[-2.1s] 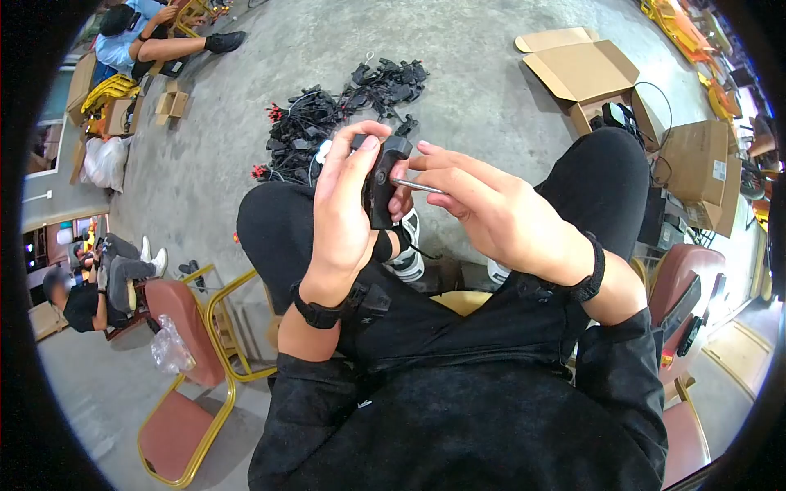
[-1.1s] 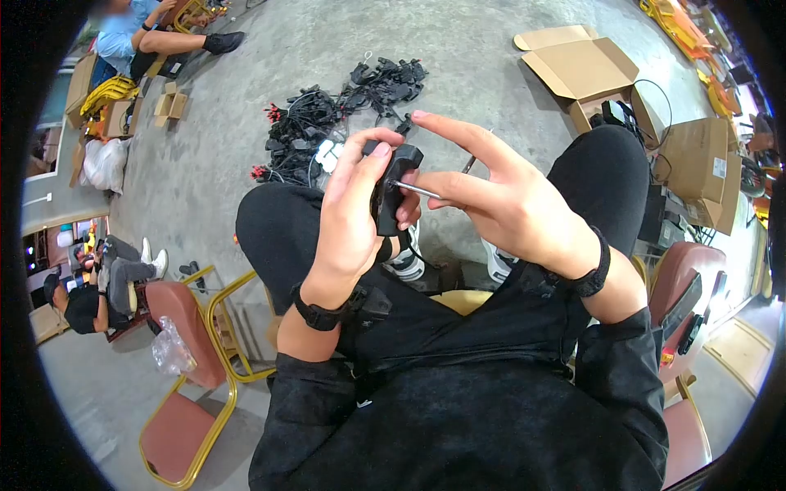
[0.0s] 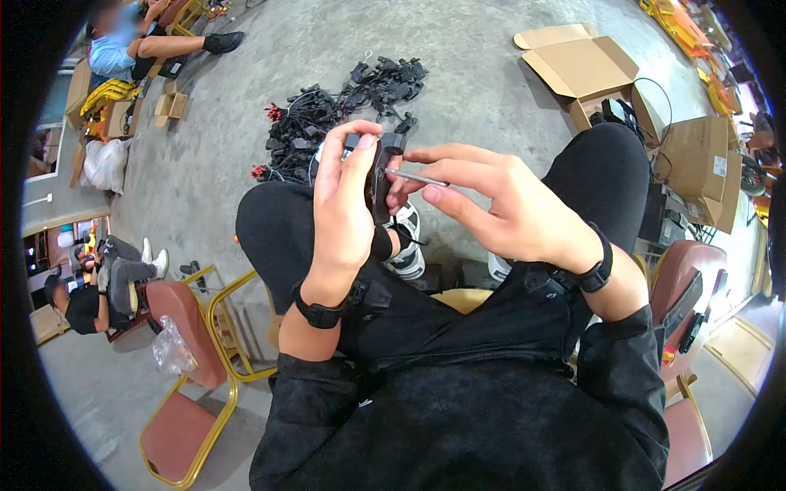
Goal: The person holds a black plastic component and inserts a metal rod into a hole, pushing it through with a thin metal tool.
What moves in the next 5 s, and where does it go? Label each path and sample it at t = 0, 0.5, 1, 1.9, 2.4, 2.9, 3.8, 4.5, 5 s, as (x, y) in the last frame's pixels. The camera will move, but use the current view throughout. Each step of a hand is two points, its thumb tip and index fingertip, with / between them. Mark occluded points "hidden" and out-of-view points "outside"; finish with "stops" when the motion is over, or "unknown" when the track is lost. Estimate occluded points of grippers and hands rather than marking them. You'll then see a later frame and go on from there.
black plastic component: (379, 178) (388, 179) (370, 154) (320, 456) (354, 227) (365, 226) (372, 218) (373, 225) (376, 225)
thin silver hex key: (429, 180) (425, 189) (402, 164) (397, 470) (398, 226) (402, 228) (415, 221) (414, 231) (414, 238)
left hand: (365, 141)/(380, 129) (384, 144)/(392, 134) (370, 118)/(377, 114) (258, 469)/(268, 445) (322, 198)/(341, 164) (333, 201)/(363, 177) (350, 198)/(371, 167) (351, 203)/(371, 176) (355, 204)/(371, 176)
right hand: (435, 201)/(417, 184) (439, 198)/(430, 181) (418, 179)/(418, 164) (432, 477)/(412, 460) (415, 239)/(412, 231) (408, 243)/(407, 232) (419, 230)/(415, 227) (421, 254)/(413, 252) (421, 241)/(416, 229)

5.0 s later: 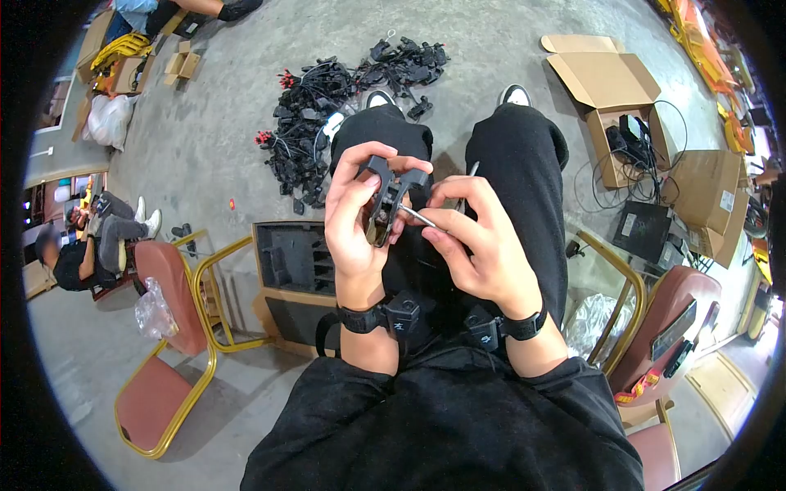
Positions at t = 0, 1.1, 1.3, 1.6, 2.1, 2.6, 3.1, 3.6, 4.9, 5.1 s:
thin silver hex key: (427, 222) (429, 208) (429, 213) (426, 215) (427, 215) (428, 210) (431, 202) (428, 213) (438, 203) (435, 212)
right hand: (434, 226)/(430, 212) (432, 235)/(424, 230) (429, 227)/(423, 214) (433, 223)/(430, 204) (429, 225)/(426, 214) (432, 226)/(426, 219) (434, 222)/(429, 210) stops

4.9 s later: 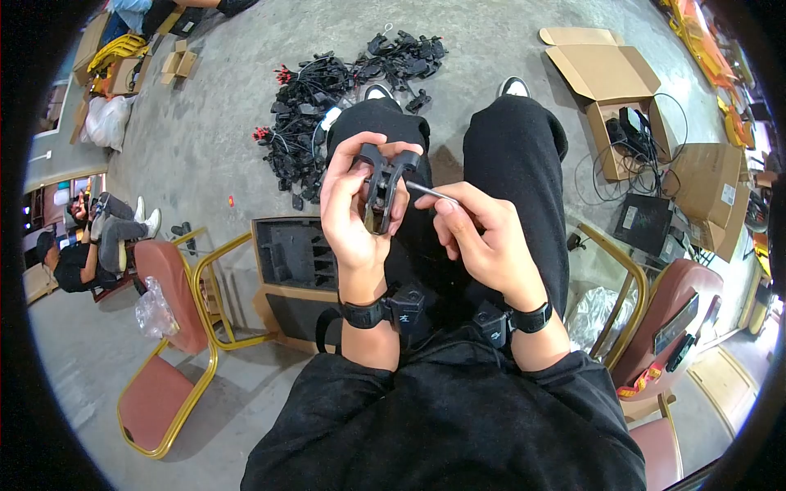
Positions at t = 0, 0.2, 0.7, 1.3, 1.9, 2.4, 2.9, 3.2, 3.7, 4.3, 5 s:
thin silver hex key: (436, 194) (434, 202) (434, 203) (429, 199) (429, 196) (432, 203) (429, 206) (425, 213) (428, 217) (434, 204) (424, 212)
left hand: (356, 168)/(381, 135) (357, 168)/(380, 135) (361, 165)/(385, 138) (360, 169)/(383, 138) (358, 167)/(381, 139) (366, 167)/(391, 141) (362, 171)/(388, 141) (367, 172)/(398, 144) stops
right hand: (435, 219)/(428, 207) (435, 213)/(428, 201) (435, 213)/(428, 195) (436, 210)/(430, 196) (437, 207)/(428, 197) (433, 212)/(427, 198) (436, 214)/(421, 227) (431, 227)/(421, 217) (430, 230)/(427, 220) (434, 222)/(425, 233) (424, 232)/(430, 222)

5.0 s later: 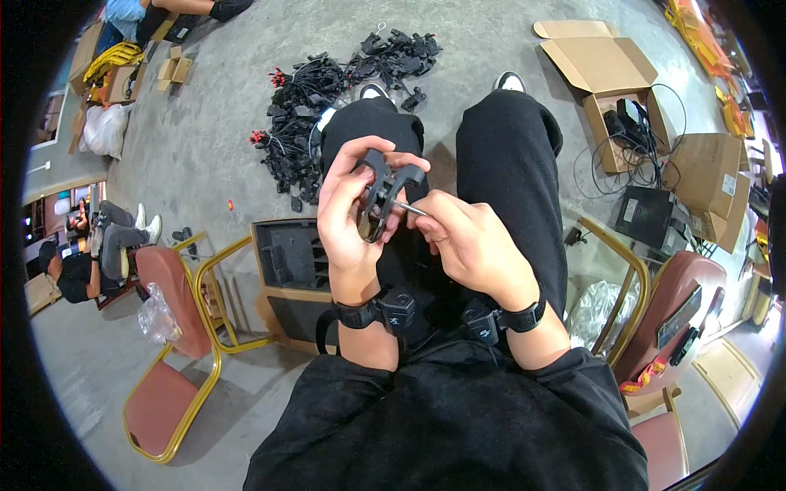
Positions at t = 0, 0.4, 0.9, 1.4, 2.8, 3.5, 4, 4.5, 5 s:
right hand: (416, 231)/(422, 221) (421, 226)/(419, 220) (423, 214)/(423, 196) (426, 214)/(426, 208) (424, 217)/(417, 200) (425, 219)/(422, 201) (429, 216)/(422, 202) (427, 206)/(422, 190) (425, 217)/(418, 201)

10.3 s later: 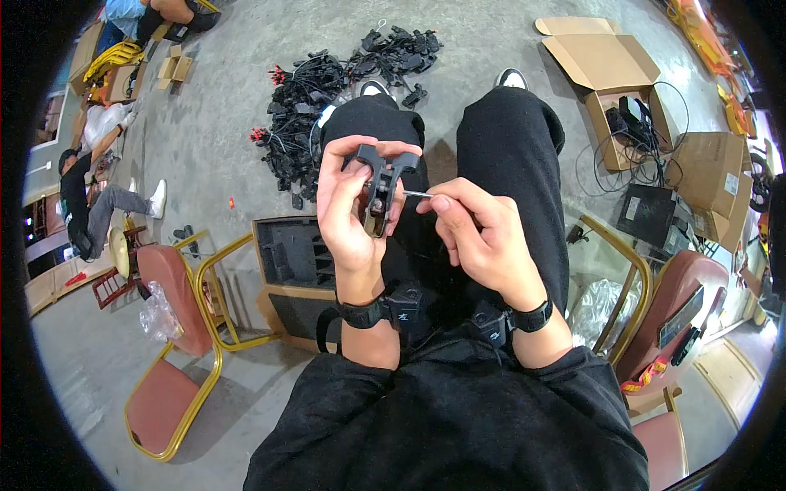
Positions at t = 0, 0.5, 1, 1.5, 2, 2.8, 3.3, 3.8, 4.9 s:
right hand: (435, 210)/(431, 210) (428, 211)/(425, 193) (428, 208)/(424, 188) (429, 207)/(422, 187) (429, 208)/(418, 192) (430, 209)/(422, 188) stops

